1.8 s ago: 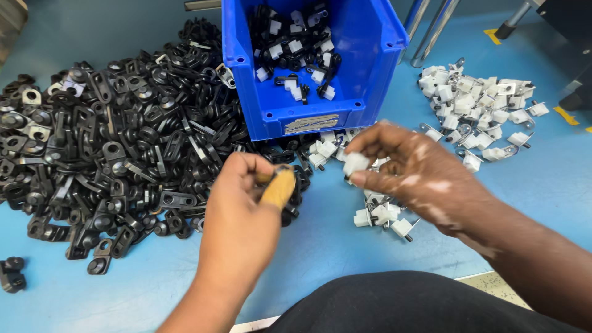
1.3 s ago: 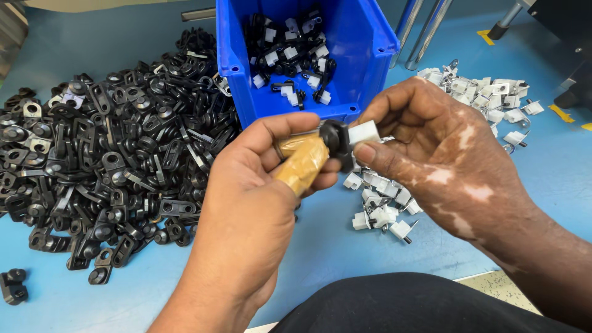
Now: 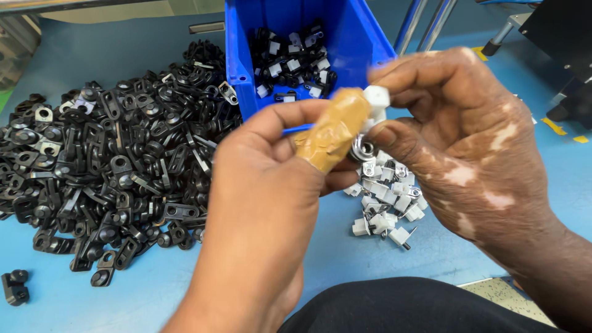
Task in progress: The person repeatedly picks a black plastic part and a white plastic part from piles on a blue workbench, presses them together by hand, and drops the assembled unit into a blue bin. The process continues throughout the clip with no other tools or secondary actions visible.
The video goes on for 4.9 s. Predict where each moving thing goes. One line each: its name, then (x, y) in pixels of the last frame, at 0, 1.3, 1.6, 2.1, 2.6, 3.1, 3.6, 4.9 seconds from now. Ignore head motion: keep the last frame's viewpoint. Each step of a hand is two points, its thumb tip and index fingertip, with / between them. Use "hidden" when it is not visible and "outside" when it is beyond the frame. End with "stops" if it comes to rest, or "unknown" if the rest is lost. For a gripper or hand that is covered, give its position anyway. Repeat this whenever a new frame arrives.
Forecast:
black plastic link: (363, 146) (363, 84) (368, 84) (397, 84) hidden hidden hidden hidden
white plastic part with metal tab: (375, 102) (406, 90) (403, 97) (397, 118) hidden hidden hidden hidden
black plastic link: hidden hidden hidden hidden hidden (287, 191) (318, 167) (361, 168)
white plastic part with metal tab: (361, 228) (361, 228) (361, 228) (361, 228) (361, 228) (359, 219) (375, 144) (384, 144)
left hand: (341, 134)/(342, 110) (344, 114)/(320, 83) (345, 112)/(337, 65) (368, 111)/(363, 59) (324, 205)/(309, 178) (291, 194)/(297, 177) (324, 191)/(318, 151) (339, 156)/(362, 161)
right hand: (373, 132)/(383, 86) (377, 110)/(383, 86) (383, 110)/(394, 82) (378, 146)/(423, 94) (366, 196)/(367, 174) (371, 211)/(367, 217) (382, 146)/(363, 142) (392, 159)/(388, 134)

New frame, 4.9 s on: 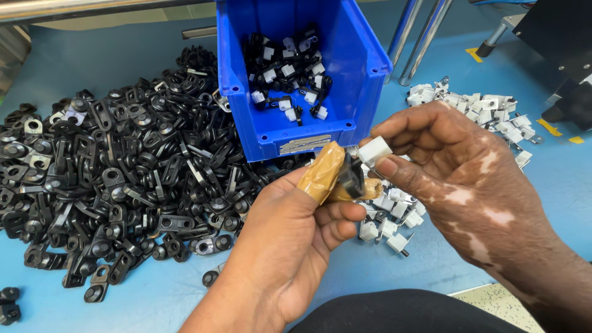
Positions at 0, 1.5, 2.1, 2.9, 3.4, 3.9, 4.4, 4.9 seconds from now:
black plastic link: (352, 176) (367, 167) (381, 91) (373, 124) (369, 141) (380, 123) (309, 85) hidden
white plastic part with metal tab: (374, 152) (385, 130) (401, 90) (382, 146) (387, 153) (382, 151) (298, 94) hidden
left hand: (330, 164)/(353, 169) (355, 139)/(348, 118) (339, 138)/(327, 110) (347, 123)/(335, 89) (352, 136)/(344, 76) (343, 159)/(330, 126) (316, 256)/(317, 259) (205, 137)/(300, 120)
right hand: (383, 167)/(379, 141) (380, 148)/(397, 114) (379, 111)/(419, 63) (365, 157)/(369, 134) (372, 169)/(390, 130) (355, 177)/(389, 132) (340, 94)/(358, 45) (361, 148)/(317, 166)

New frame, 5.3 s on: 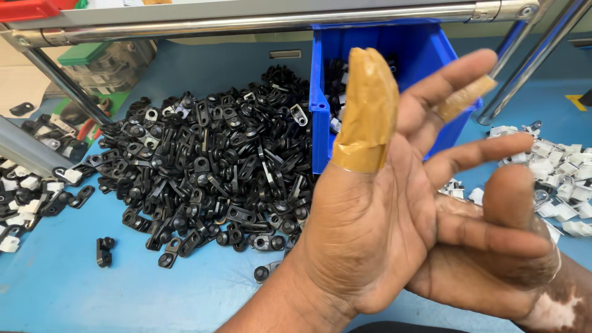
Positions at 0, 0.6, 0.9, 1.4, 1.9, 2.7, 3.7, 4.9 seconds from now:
left hand: (347, 97)/(474, 91) (505, 229)/(521, 195) (503, 225)/(517, 194) (469, 237)/(504, 211) (348, 235)/(344, 222) (284, 247)/(259, 226) (354, 196)/(358, 182) (388, 198)/(390, 183)
right hand: (458, 199)/(367, 212) (468, 238)/(362, 224) (427, 235)/(375, 229) (427, 243)/(392, 233) (533, 268)/(526, 278) (518, 289)/(529, 277) (485, 282)/(506, 265) (482, 256)/(487, 248)

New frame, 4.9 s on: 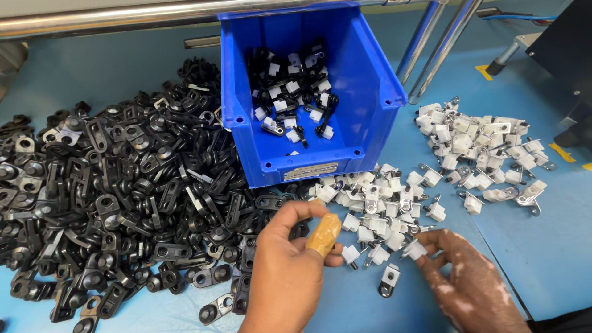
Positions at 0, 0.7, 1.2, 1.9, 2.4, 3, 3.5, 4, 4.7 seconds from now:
black plastic link: hidden (397, 223) (424, 210) (419, 216) (434, 206) (405, 255) (416, 226) (438, 181) (442, 175)
white plastic part with metal tab: (414, 250) (435, 218) (451, 193) (427, 188) (451, 181) (433, 220) (453, 203) (489, 174) (506, 190)
left hand: (324, 241)/(325, 218) (375, 220)/(390, 204) (399, 195)/(417, 191) (390, 193)/(401, 186) (428, 207)/(428, 162) (402, 222)/(397, 192) (392, 211)/(376, 173) (402, 184)/(388, 146) (400, 216)/(396, 149)
right hand: (420, 264)/(424, 252) (468, 214)/(432, 202) (452, 210)/(453, 179) (437, 205)/(426, 178) (460, 214)/(453, 168) (426, 245)/(441, 205) (449, 227)/(481, 184) (472, 198)/(520, 157) (457, 188)/(461, 165)

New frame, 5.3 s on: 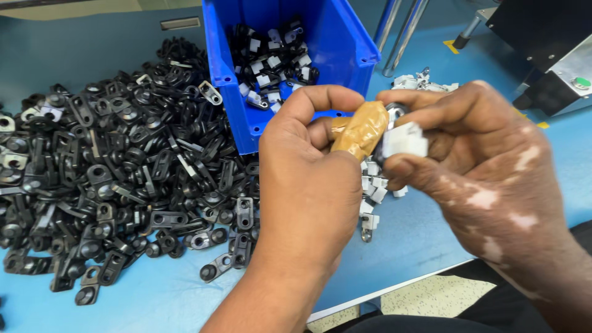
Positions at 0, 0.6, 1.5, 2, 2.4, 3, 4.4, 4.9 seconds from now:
black plastic link: hidden hidden (299, 185) (362, 165) (392, 162) (399, 147) (439, 78) (425, 65)
white plastic part with metal tab: hidden hidden (343, 210) (382, 153) (413, 135) (412, 131) (458, 80) (485, 69)
left hand: (367, 147)/(363, 101) (360, 164)/(355, 128) (297, 190)/(292, 176) (342, 160)/(349, 155) (357, 141)/(378, 144) (373, 130)/(384, 129) (384, 139)/(374, 85) (402, 74)/(378, 55)
right hand: (395, 161)/(411, 122) (377, 175)/(399, 132) (349, 217)/(339, 202) (377, 176)/(375, 149) (407, 155)/(401, 124) (421, 145)/(406, 119) (444, 102)/(482, 60) (437, 91)/(457, 61)

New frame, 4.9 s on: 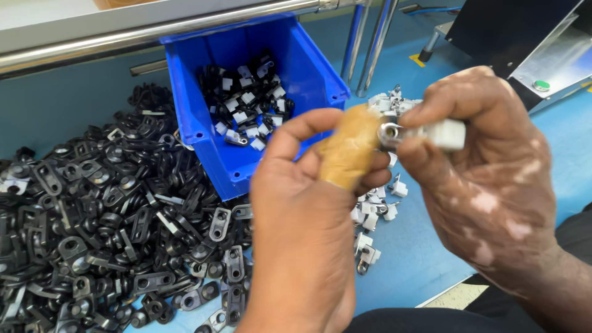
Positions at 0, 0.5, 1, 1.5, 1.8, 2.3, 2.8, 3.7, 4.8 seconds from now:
black plastic link: (387, 131) (381, 138) (375, 143) (393, 152) (386, 145) hidden hidden hidden hidden
white plastic part with metal tab: (442, 135) (433, 136) (397, 158) (390, 184) (389, 173) hidden hidden hidden hidden
black plastic link: hidden hidden hidden hidden hidden hidden (220, 212) (348, 205) (371, 161)
white plastic part with metal tab: hidden hidden hidden hidden hidden (369, 257) (361, 242) (365, 181) (377, 143)
left hand: (366, 142)/(343, 120) (377, 140)/(351, 107) (350, 136)/(348, 123) (363, 177)/(361, 137) (357, 177)/(344, 148) (237, 218)/(218, 206) (220, 226)/(211, 209) (323, 220)/(337, 196) (368, 187)/(360, 125)
right hand: (401, 157)/(416, 126) (402, 135)/(405, 130) (391, 184)/(407, 143) (369, 207)/(407, 154) (368, 204)/(390, 160) (373, 154)/(380, 127) (368, 255)/(363, 237) (366, 196)/(357, 166) (389, 163)/(386, 132)

